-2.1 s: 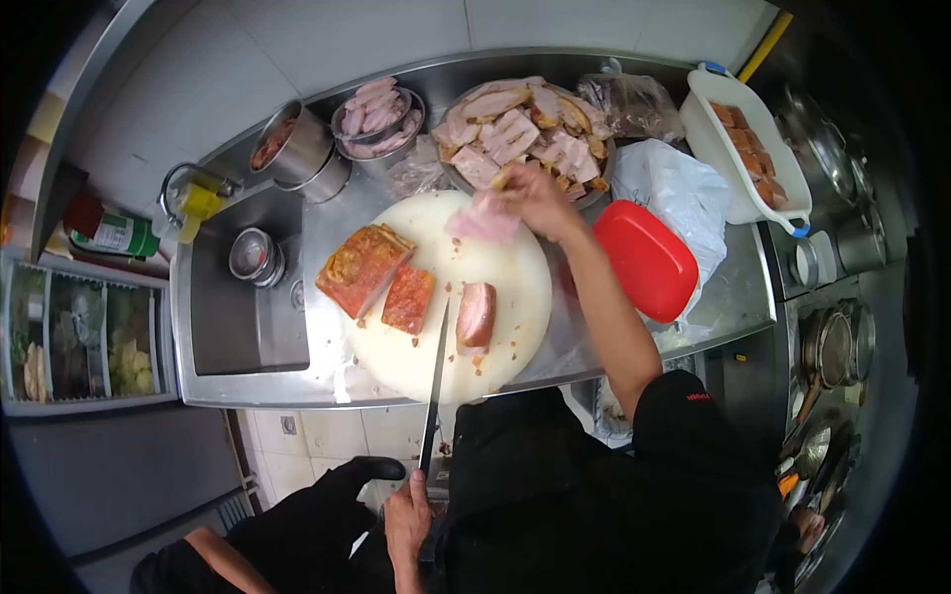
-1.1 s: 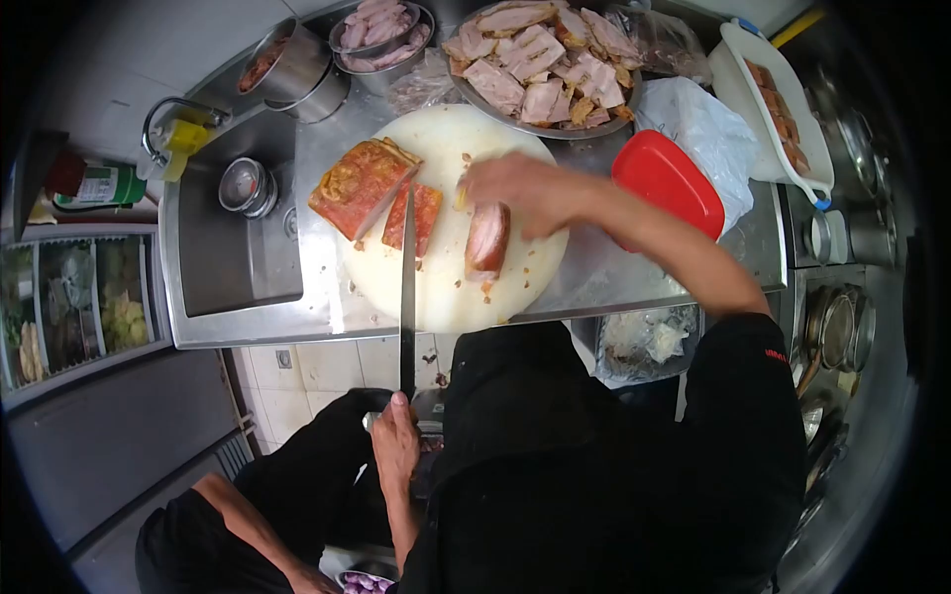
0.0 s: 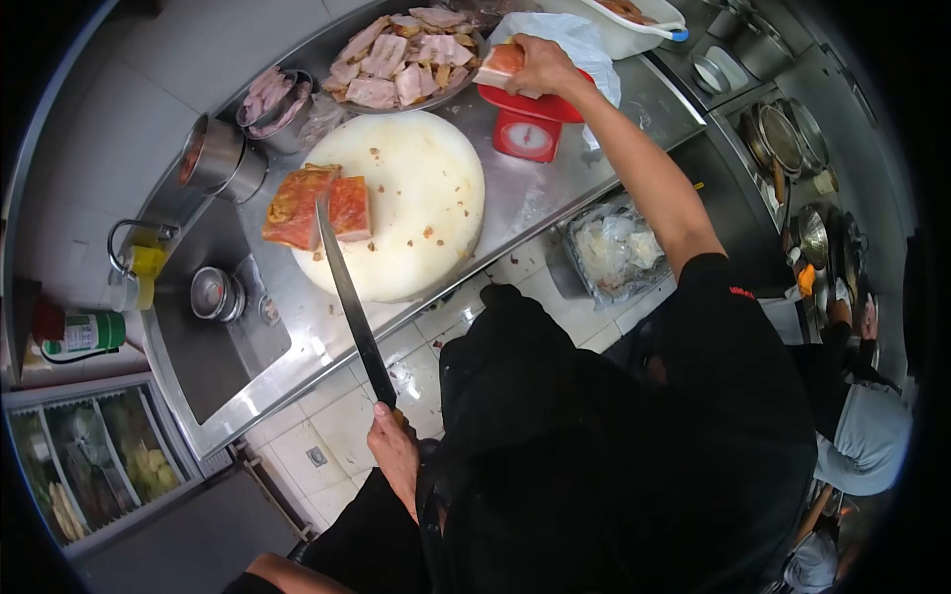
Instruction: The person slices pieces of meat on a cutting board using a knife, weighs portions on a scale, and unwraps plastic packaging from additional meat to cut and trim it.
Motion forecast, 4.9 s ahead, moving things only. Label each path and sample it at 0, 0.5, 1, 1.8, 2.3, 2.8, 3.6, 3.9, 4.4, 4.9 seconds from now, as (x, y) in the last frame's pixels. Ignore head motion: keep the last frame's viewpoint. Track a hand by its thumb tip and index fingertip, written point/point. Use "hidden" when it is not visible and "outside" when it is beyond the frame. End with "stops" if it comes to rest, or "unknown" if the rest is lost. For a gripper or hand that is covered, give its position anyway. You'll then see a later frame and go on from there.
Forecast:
long kitchen knife: (360, 330) (368, 329) (382, 270) (394, 115) (367, 182) (387, 178) (316, 388) (328, 370) (348, 329) (352, 345)
small pork belly block: (501, 65) (519, 86) (518, 88) (620, 5) (618, 2) hidden hidden hidden hidden hidden
small pork belly block: (349, 206) (349, 206) (349, 206) (349, 206) (349, 206) (349, 206) (349, 226) (371, 220) (514, 65) (531, 82)
left hand: (374, 401)/(404, 428) (377, 400)/(405, 426) (386, 347)/(410, 378) (420, 142)/(426, 195) (411, 237)/(390, 249) (436, 223)/(426, 244) (351, 446)/(385, 462) (368, 437)/(401, 452) (362, 402)/(388, 426) (370, 413)/(397, 433)
right hand: (510, 90)/(511, 51) (528, 104)/(526, 56) (534, 114)/(522, 74) outside (595, 15)/(603, 5) outside/(605, 0) (360, 221)/(323, 223) (390, 228)/(369, 206) (519, 80)/(513, 48) (524, 91)/(530, 54)

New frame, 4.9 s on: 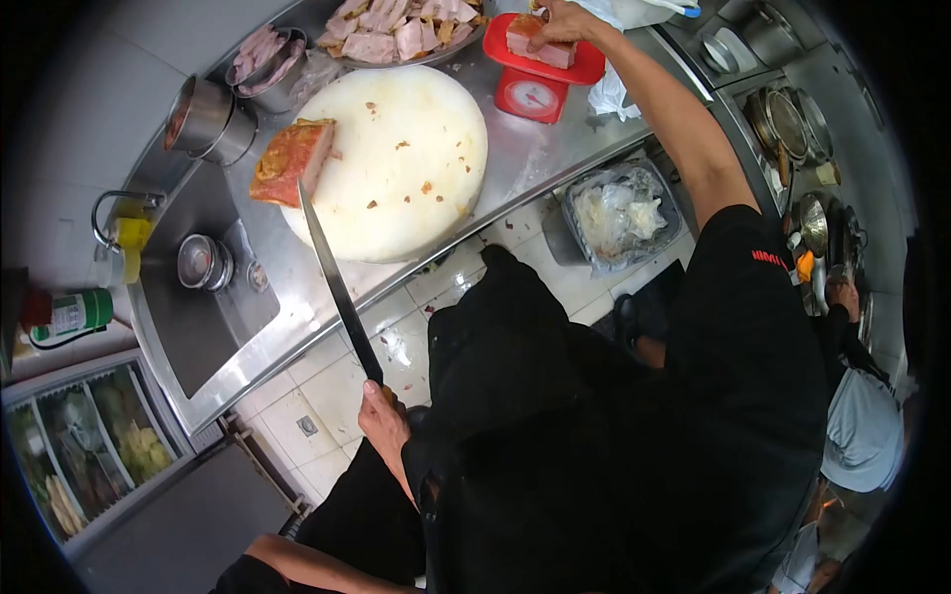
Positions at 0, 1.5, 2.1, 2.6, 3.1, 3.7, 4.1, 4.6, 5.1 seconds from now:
long kitchen knife: (345, 307) (385, 242) (390, 226) (386, 198) (379, 167) (380, 205) (320, 232) (304, 282) (312, 262)
small pork belly block: (539, 42) (401, 172) (401, 170) (402, 169) (403, 171) (401, 174) (406, 180) stops
small browned meat trimming: hidden hidden (313, 152) (313, 152) (313, 152) (313, 152) (306, 185) (331, 67) (418, 28)
left hand: (364, 380)/(392, 401) (396, 308)/(423, 347) (401, 295)/(419, 339) (395, 256)/(415, 297) (387, 212)/(408, 249) (386, 254)/(407, 290) (337, 290)/(375, 320) (335, 340)/(389, 364) (343, 322)/(389, 349)
right hand: (533, 49)/(540, 14) (385, 166)/(387, 131) (391, 172)/(388, 134) (389, 171)/(389, 135) (387, 170)/(389, 137) (383, 168)/(388, 141) (371, 206)/(340, 214) (365, 110)/(351, 106) (439, 41)/(426, 31)

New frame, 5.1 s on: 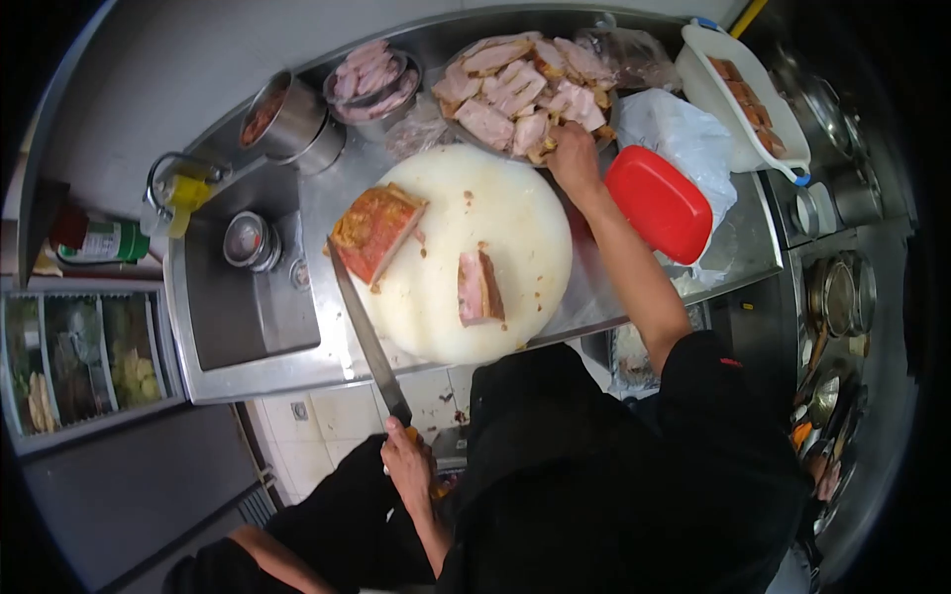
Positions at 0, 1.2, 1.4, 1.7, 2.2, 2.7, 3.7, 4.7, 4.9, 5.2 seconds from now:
long kitchen knife: (371, 349) (380, 318) (401, 291) (426, 249) (452, 233) (463, 258) (326, 418) (395, 381) (392, 380) (429, 383)
small pork belly block: (478, 287) (495, 229) (691, 94) (760, 71) (697, 71) hidden hidden hidden hidden hidden
large pork belly slab: (376, 232) (376, 232) (376, 232) (376, 232) (376, 232) (376, 232) (386, 238) (446, 239) (442, 232) (451, 225)
left hand: (387, 418)/(419, 446) (387, 386)/(412, 415) (432, 360)/(432, 379) (459, 338)/(449, 344) (492, 322)/(475, 329) (482, 325)/(485, 354) (355, 478)/(388, 488) (406, 449)/(429, 462) (402, 447)/(427, 461) (419, 440)/(429, 459)
right hand: (559, 147)/(549, 129) (500, 263)/(505, 219) (699, 115)/(701, 68) (762, 72)/(770, 59) (694, 72)/(697, 69) (752, 22)/(762, 11) (401, 262)/(366, 209) (447, 254)/(422, 210) (452, 248)/(424, 205) (454, 248)/(435, 205)

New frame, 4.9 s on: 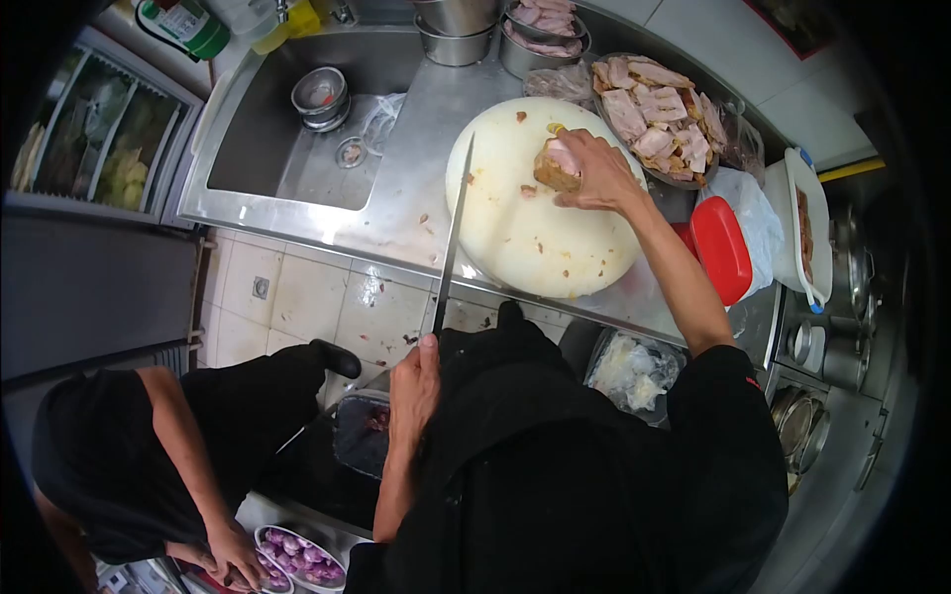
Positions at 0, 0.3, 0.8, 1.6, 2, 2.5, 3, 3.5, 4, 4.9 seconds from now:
long kitchen knife: (449, 264) (488, 285) (463, 286) (534, 203) (538, 199) (537, 198) (515, 254) (519, 230) (491, 223) (422, 236)
large pork belly slab: (562, 166) (570, 166) (570, 194) (571, 185) (571, 185) (569, 184) (567, 184) (565, 183) (565, 192) (591, 200)
thin pink meat trimming: hidden hidden hidden hidden hidden hidden hidden (533, 174) (533, 174) (597, 99)
left hand: (427, 336)/(432, 368) (452, 335)/(436, 366) (419, 336)/(399, 375) (510, 257)/(494, 300) (513, 252)/(496, 295) (520, 255)/(503, 289) (492, 309)/(476, 344) (501, 280)/(482, 316) (463, 275)/(455, 317) (416, 301)/(430, 343)
right hand: (568, 182)/(565, 135) (568, 183)/(569, 143) (569, 206)/(573, 165) (550, 192)/(567, 160) (553, 192)/(566, 161) (554, 193)/(564, 160) (551, 195)/(563, 156) (551, 195)/(562, 159) (545, 198)/(557, 165) (595, 103)/(590, 92)

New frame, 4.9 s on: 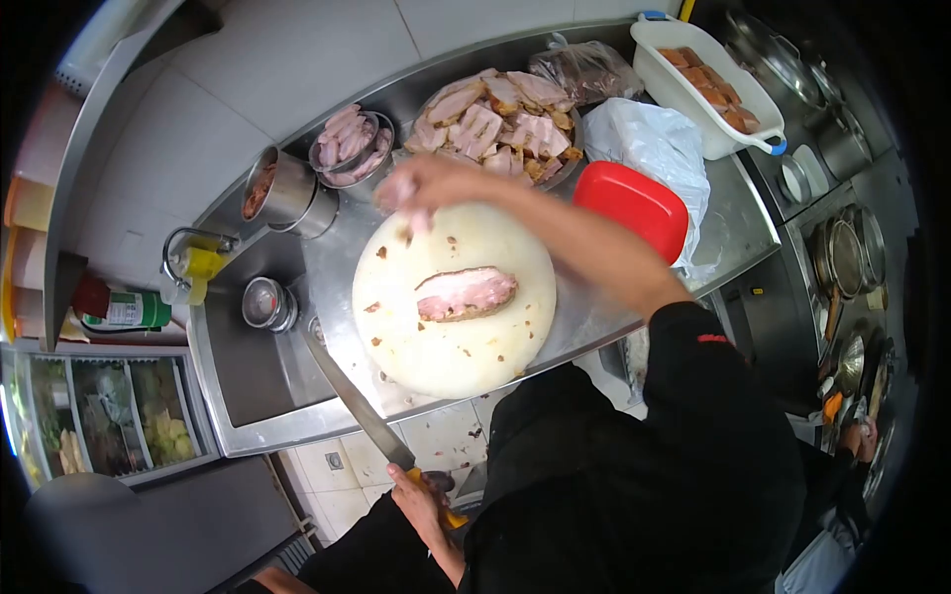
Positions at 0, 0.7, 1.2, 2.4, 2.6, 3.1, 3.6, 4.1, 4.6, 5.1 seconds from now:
long kitchen knife: (366, 416) (377, 399) (383, 410) (407, 422) (416, 410) (422, 378) (420, 377) (413, 346) (427, 372) (417, 348)
large pork belly slab: (465, 293) (465, 293) (454, 294) (431, 335) (426, 329) (428, 313) stops
thin pink meat trimming: (404, 205) (520, 76) hidden hidden hidden hidden hidden hidden hidden hidden
left hand: (387, 465)/(424, 480) (398, 453)/(438, 476) (402, 465)/(440, 484) (422, 484)/(447, 493) (424, 477)/(447, 490) (429, 452)/(444, 477) (422, 452)/(435, 479) (416, 415)/(433, 442) (435, 439)/(446, 464) (430, 403)/(441, 426)
right hand: (402, 214)/(395, 204) (525, 81)/(520, 66) (477, 314)/(452, 262) (450, 355)/(424, 318) (440, 336)/(411, 300) (439, 327)/(416, 293) stops

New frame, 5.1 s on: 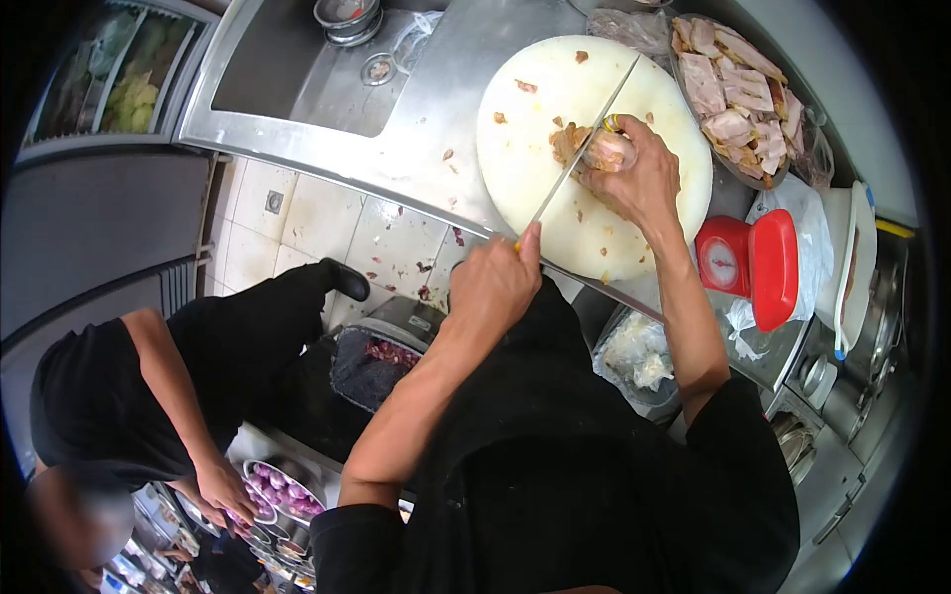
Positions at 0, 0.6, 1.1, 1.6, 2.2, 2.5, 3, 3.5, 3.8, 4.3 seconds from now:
long kitchen knife: (566, 171) (552, 186) (527, 212) (521, 216) (515, 209) (518, 203) (521, 200) (478, 200) (494, 216) (599, 225)
large pork belly slab: (609, 153) (605, 151) (605, 147) (637, 170) (637, 170) (637, 170) (637, 170) (623, 154) (641, 183) (626, 179)
golden-brown meat trimming: (568, 143) (568, 143) (568, 143) (561, 92) (834, 174) (840, 201) (755, 146) (760, 152) stops
left hand: (529, 236)/(502, 265) (509, 254)/(482, 287) (488, 277)/(457, 310) (489, 267)/(454, 309) (475, 266)/(446, 307) (477, 263)/(449, 309) (491, 261)/(461, 307) (445, 275)/(429, 317) (445, 298)/(438, 331) (546, 300)/(511, 333)
right hand: (600, 170)/(614, 125) (595, 169)/(614, 128) (583, 162)/(604, 113) (572, 117)/(568, 105) (838, 177)/(844, 171) (842, 208)/(849, 195) (760, 161)/(764, 141) (636, 189)/(643, 143) (636, 215)/(657, 190) (646, 186)/(660, 169)

